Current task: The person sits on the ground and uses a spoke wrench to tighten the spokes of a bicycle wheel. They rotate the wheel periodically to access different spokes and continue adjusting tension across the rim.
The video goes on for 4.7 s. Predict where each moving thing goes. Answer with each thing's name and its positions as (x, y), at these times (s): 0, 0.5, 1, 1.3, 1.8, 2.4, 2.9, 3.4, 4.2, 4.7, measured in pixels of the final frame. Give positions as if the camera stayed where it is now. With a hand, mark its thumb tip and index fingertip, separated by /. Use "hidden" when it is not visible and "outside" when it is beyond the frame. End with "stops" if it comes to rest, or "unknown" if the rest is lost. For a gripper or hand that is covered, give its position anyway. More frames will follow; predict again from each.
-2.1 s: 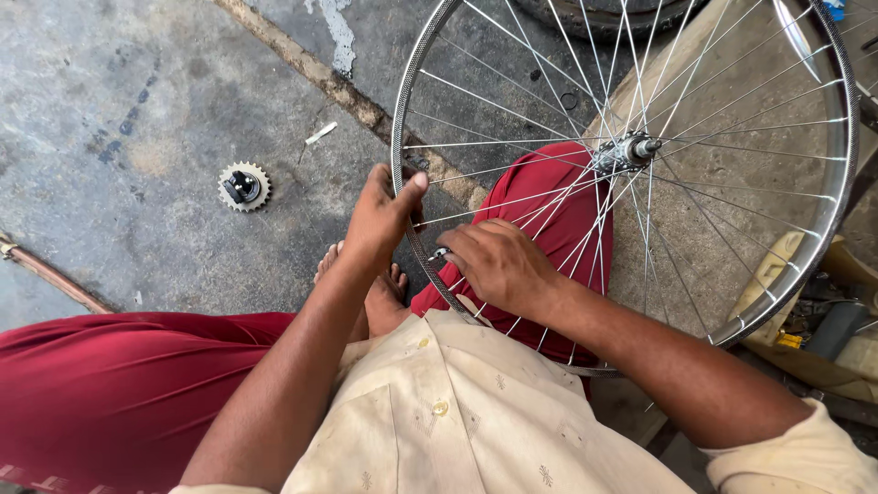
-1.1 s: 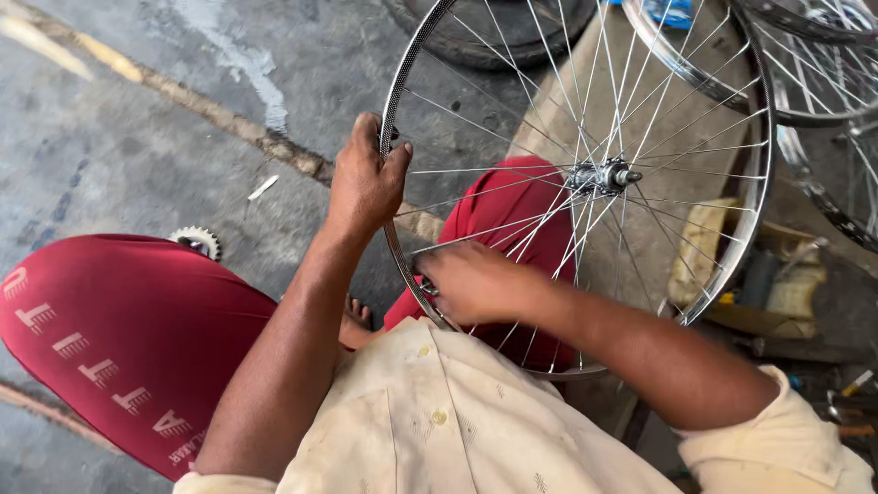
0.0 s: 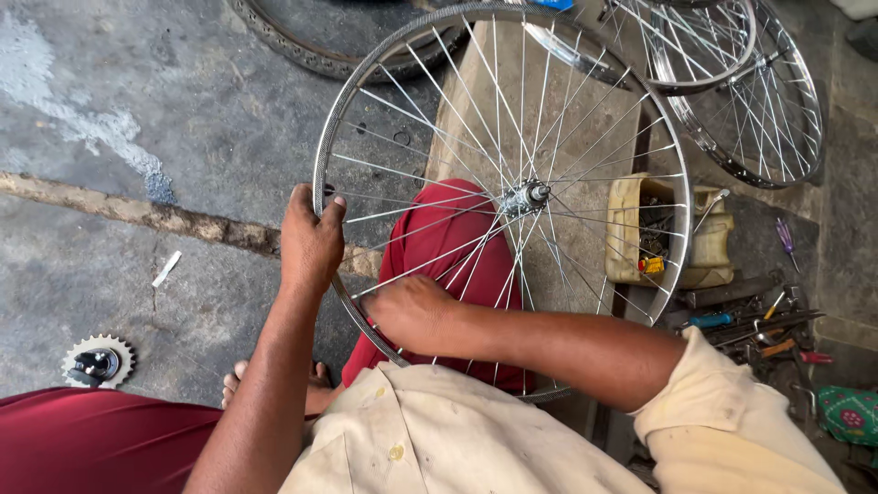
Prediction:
chrome spoked bicycle wheel: (519, 200) (512, 199) (512, 199) (499, 202) (489, 214) (464, 217) (466, 207) stops
small round metal spoke wrench: (373, 324) (374, 324) (376, 324) (360, 337) (331, 362) stops
left hand: (338, 200)/(323, 200) (335, 202)/(323, 198) (325, 208)/(309, 202) (306, 210)/(290, 200) (261, 225)/(244, 212) (261, 242)/(240, 232) (263, 237)/(246, 228) (264, 238)/(250, 230) (267, 236)/(253, 231) (257, 225)/(257, 233)
right hand: (392, 328)/(388, 315) (375, 322)/(378, 314) (379, 329)/(374, 307) (375, 330)/(372, 320) (349, 358)/(339, 346) (350, 372)/(346, 351) (354, 370)/(343, 360) (330, 360)/(332, 344) (357, 365)/(335, 350) (344, 374)/(332, 369)

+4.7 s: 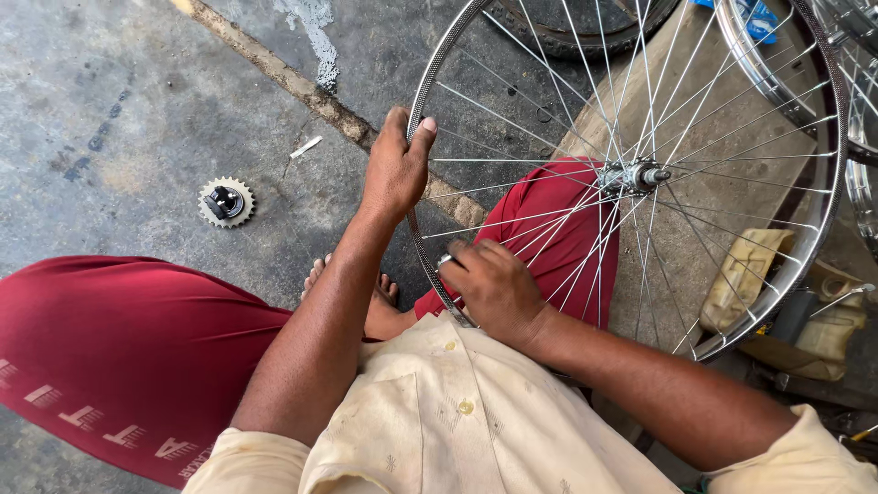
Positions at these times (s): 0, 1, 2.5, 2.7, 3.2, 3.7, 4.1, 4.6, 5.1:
right hand: (456, 280)/(448, 271) (444, 280)/(452, 279) (450, 276)/(456, 253) (449, 254)/(449, 225) (450, 237)/(446, 224) (457, 263)/(449, 242) (449, 265)/(445, 241) (455, 257)/(445, 238) (455, 256)/(453, 238)

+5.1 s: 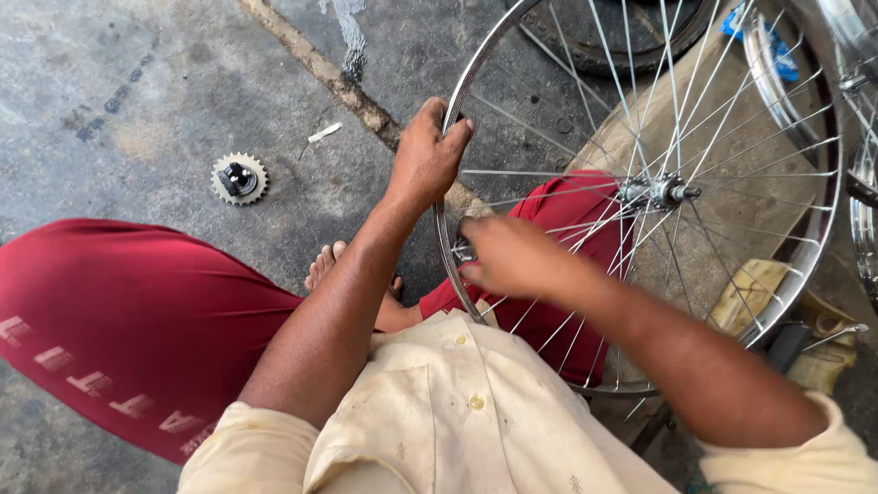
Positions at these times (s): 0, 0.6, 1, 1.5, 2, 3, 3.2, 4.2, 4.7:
left hand: (467, 120)/(449, 126) (467, 125)/(451, 131) (465, 123)/(452, 124) (462, 124)/(448, 130) (464, 126)/(450, 132) (462, 128)/(447, 135) (463, 124)/(447, 130) (459, 131)/(446, 137) (449, 145)/(446, 147)
right hand: (473, 256)/(473, 238) (470, 262)/(469, 247) (473, 245)/(470, 232) (471, 263)/(477, 245) (463, 254)/(462, 245) (476, 242)/(481, 239) (454, 233)/(476, 242) (460, 262)/(470, 239) (473, 269)/(471, 258)

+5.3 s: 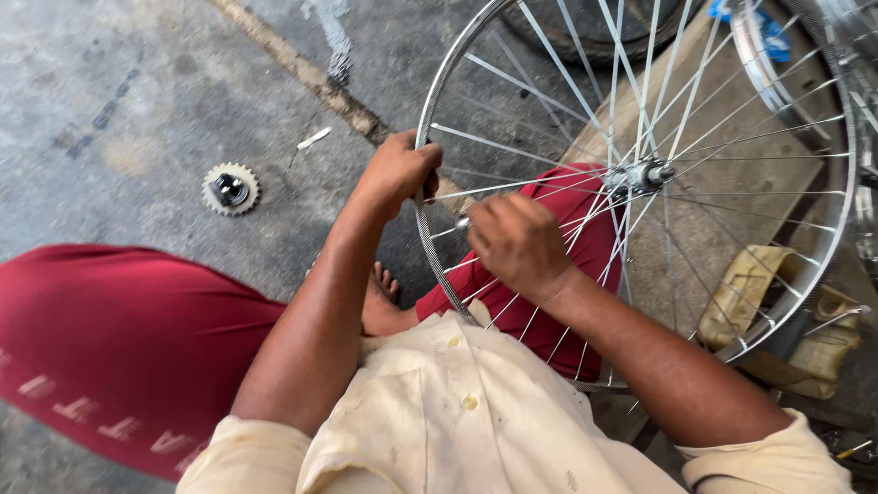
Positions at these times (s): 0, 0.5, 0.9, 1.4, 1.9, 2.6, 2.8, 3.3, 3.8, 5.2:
small round metal spoke wrench: (464, 224) (445, 238) (447, 245) (443, 247) (450, 246) hidden hidden hidden hidden (467, 241)
left hand: (434, 154)/(435, 164) (446, 122)/(440, 130) (452, 120)/(441, 124) (456, 123)/(442, 126) (426, 101)/(444, 135) (421, 108)/(440, 137) (422, 103)/(437, 138) (454, 119)/(442, 134) (453, 127)/(446, 131) (448, 132)/(440, 135)
right hand: (473, 230)/(472, 213) (451, 254)/(452, 238) (450, 259)/(449, 232) (452, 244)/(449, 229) (462, 259)/(460, 239) (445, 247)/(446, 245) (453, 258)/(448, 243) (455, 251)/(452, 246) (451, 247)/(452, 245) (473, 254)/(475, 247)

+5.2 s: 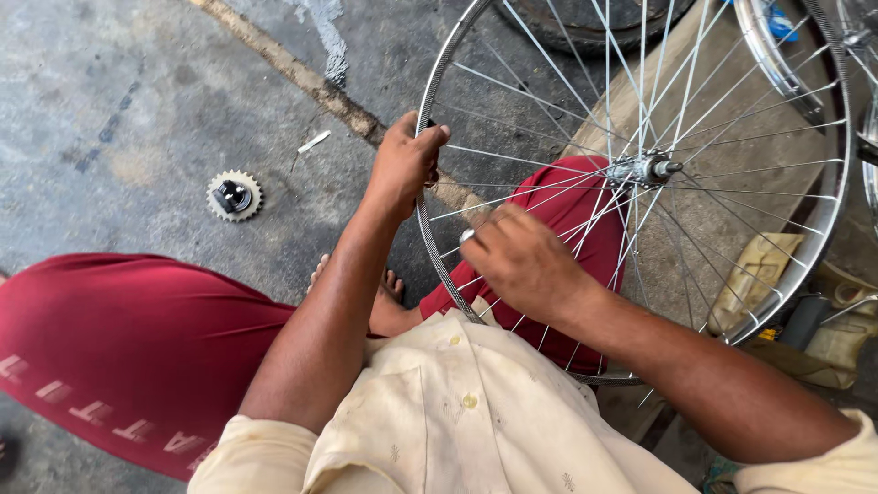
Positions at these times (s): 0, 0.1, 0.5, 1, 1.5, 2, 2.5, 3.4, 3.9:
small round metal spoke wrench: (468, 237) (473, 207) (441, 220) (442, 226) (442, 231) (454, 255) (458, 253) (458, 254) hidden
right hand: (474, 250)/(476, 243) (480, 227)/(481, 215) (442, 215)/(446, 206) (448, 229)/(446, 207) (450, 227)/(450, 211) (463, 250)/(458, 235) (471, 247)/(462, 230) (466, 260)/(459, 239) (454, 258)/(451, 251)

